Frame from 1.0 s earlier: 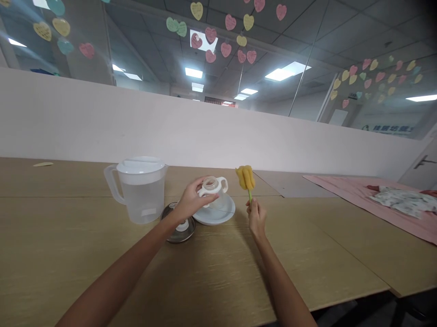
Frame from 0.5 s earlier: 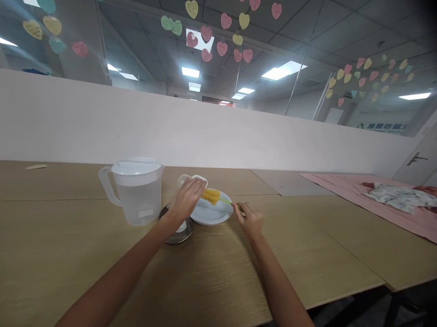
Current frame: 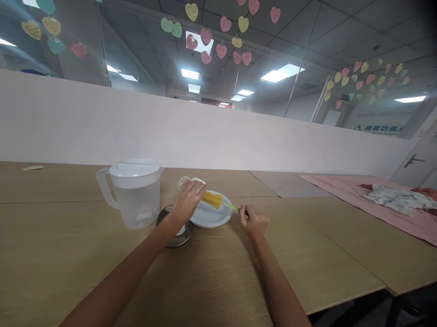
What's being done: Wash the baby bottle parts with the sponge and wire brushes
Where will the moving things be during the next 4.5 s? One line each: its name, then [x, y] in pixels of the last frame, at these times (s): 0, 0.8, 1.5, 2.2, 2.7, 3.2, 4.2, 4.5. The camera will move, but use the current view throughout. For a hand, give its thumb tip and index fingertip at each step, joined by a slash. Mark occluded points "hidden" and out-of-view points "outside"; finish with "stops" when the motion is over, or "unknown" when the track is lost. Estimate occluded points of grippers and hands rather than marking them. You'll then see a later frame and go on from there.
clear baby bottle with white handles: [194, 187] [224, 236] [213, 238] stops
yellow sponge brush with green handle: [225, 203] [230, 216] [235, 228] stops
thin wire brush: hidden [201, 209] [201, 214] [218, 178] [226, 160] [229, 165] [209, 180] [214, 185]
clear bottle straw with disc and white weight: hidden [166, 224] [166, 224] [164, 231] [189, 194] [205, 191] [207, 192] [204, 185]
left hand: [199, 194]/[208, 189] [230, 245]/[234, 206] [174, 220]/[174, 222] [171, 224]/[173, 221] [191, 195]/[195, 197] [207, 193]/[210, 195] [210, 190]/[212, 197] [209, 184]/[210, 191]
right hand: [244, 206]/[243, 211] [234, 220]/[237, 223] [218, 212]/[223, 216] [228, 179]/[221, 179] [234, 163]/[231, 161] [238, 154]/[232, 168] [209, 166]/[208, 178] [206, 168]/[205, 178]

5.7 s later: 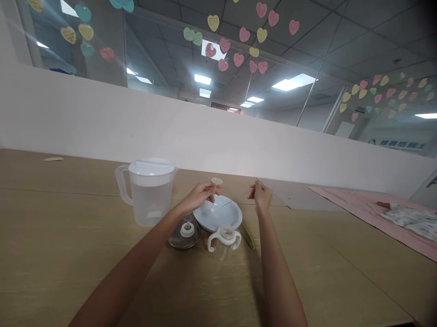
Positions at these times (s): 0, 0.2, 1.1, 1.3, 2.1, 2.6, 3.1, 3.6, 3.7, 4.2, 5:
thin wire brush: [236, 200] [229, 200] [215, 216] stops
clear bottle straw with disc and white weight: [215, 191] [215, 193] [220, 202] [223, 206] [224, 199] [230, 205] [232, 210] [231, 242] stops
bottle nipple with white screw collar: [188, 229] [188, 229] [188, 229] [188, 229] [188, 229] [187, 217] [187, 217] [210, 194] [218, 197] [221, 190] [232, 202]
left hand: [218, 189]/[221, 190] [217, 191]/[220, 193] [214, 205]/[209, 202] [196, 219]/[195, 215] [188, 228]/[189, 224] [190, 214]/[181, 212] [191, 214]/[184, 215] [211, 191]/[208, 193] [217, 195]/[215, 196] [220, 195]/[218, 199] [225, 194]/[227, 186]
right hand: [257, 180]/[251, 187] [241, 190]/[240, 193] [219, 198]/[216, 198] [224, 205]/[222, 206] [224, 192]/[227, 188] [228, 198]/[232, 188] [231, 206]/[228, 190] [220, 218]/[216, 188] [213, 210]/[209, 188] [213, 190]/[212, 184] [231, 205]/[229, 200]

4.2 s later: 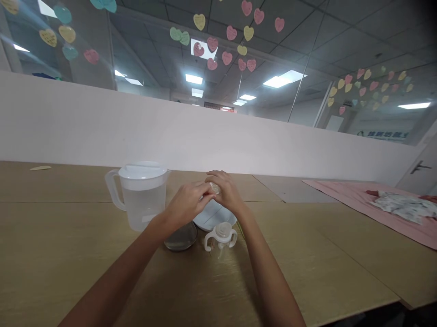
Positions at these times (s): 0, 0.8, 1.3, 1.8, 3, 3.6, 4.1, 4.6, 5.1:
bottle nipple with white screw collar: [214, 190] [225, 201] [224, 227] [224, 229] [223, 227] [222, 229] [219, 228] stops
clear plastic bottle cap: [184, 214] [184, 214] [184, 214] [184, 214] [184, 214] [184, 214] [184, 214] [183, 216] [182, 201]
left hand: [213, 195]/[211, 199] [217, 194]/[219, 186] [223, 248]/[233, 221] [223, 247]/[229, 220] [221, 248]/[224, 224] [215, 245]/[225, 213] [216, 245]/[226, 216] [185, 214]/[191, 209] [183, 206]/[185, 205]
right hand: [206, 190]/[204, 184] [224, 204]/[222, 200] [231, 227]/[223, 225] [233, 226]/[225, 218] [233, 220]/[227, 220] [228, 229]/[218, 223] unknown

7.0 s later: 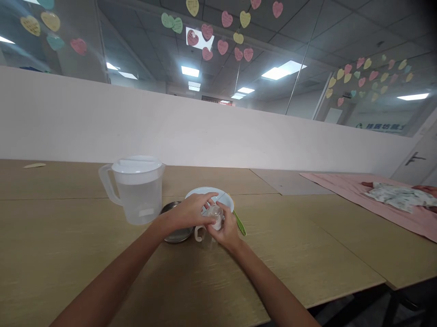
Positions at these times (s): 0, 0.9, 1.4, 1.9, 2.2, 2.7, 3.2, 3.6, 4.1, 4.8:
clear bottle straw with disc and white weight: hidden hidden hidden hidden hidden hidden hidden [215, 214] [217, 207] [209, 201]
bottle nipple with white screw collar: [215, 221] [216, 219] [214, 220] [213, 220] [213, 220] [213, 221] [212, 213] [213, 198] [213, 187] [208, 185]
clear plastic bottle cap: [214, 213] [217, 211] [201, 185] hidden hidden hidden hidden hidden hidden [211, 208]
left hand: [216, 220]/[219, 196] [212, 221]/[226, 195] [201, 193]/[205, 178] unknown
right hand: [208, 223]/[216, 204] [207, 225]/[215, 203] [203, 228]/[215, 201] [204, 228]/[213, 203] [203, 230]/[215, 202] [202, 229]/[215, 203] [203, 228]/[215, 203] [209, 220]/[210, 216] [215, 213]/[208, 212] [225, 201]/[220, 211]

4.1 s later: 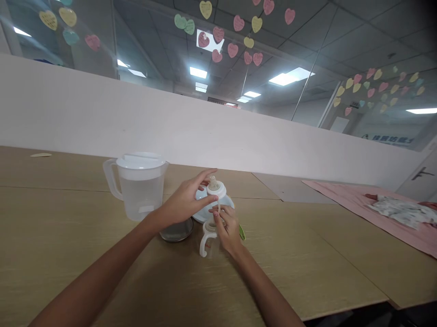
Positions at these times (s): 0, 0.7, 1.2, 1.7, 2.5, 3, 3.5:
clear bottle straw with disc and white weight: [218, 208] [212, 202] [205, 202] [202, 205] [207, 210] [204, 209] [202, 209]
bottle nipple with white screw collar: [216, 188] [211, 186] [205, 185] [199, 188] [204, 191] stops
left hand: [217, 194]/[217, 171] [214, 193]/[214, 174] [207, 191]/[209, 173] [201, 193]/[202, 188] [205, 185]/[206, 189] [200, 181]/[202, 187] [190, 177]/[193, 184]
right hand: [216, 214]/[208, 213] [226, 203]/[220, 212] [226, 206]/[228, 208] [212, 201]/[210, 200] [205, 204]/[198, 190] [208, 205]/[199, 194] [204, 204]/[194, 188]

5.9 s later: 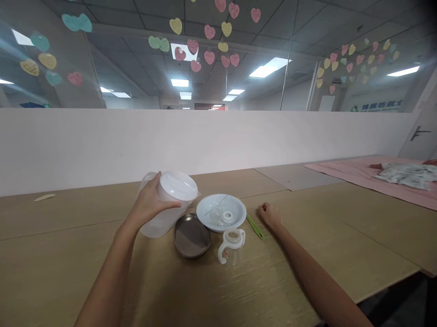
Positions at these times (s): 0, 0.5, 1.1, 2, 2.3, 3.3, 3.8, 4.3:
clear baby bottle with white handles: [232, 247] [232, 247] [232, 247] [232, 247] [232, 247] [232, 247] [232, 239] [226, 238]
translucent plastic pitcher with white lid: [168, 203] [175, 196] [178, 195] [185, 202] [165, 204] [148, 208] stops
left hand: [181, 201]/[163, 171] [196, 215]/[192, 177] [198, 215]/[200, 180] [193, 220]/[187, 171] [173, 204]/[160, 170] unknown

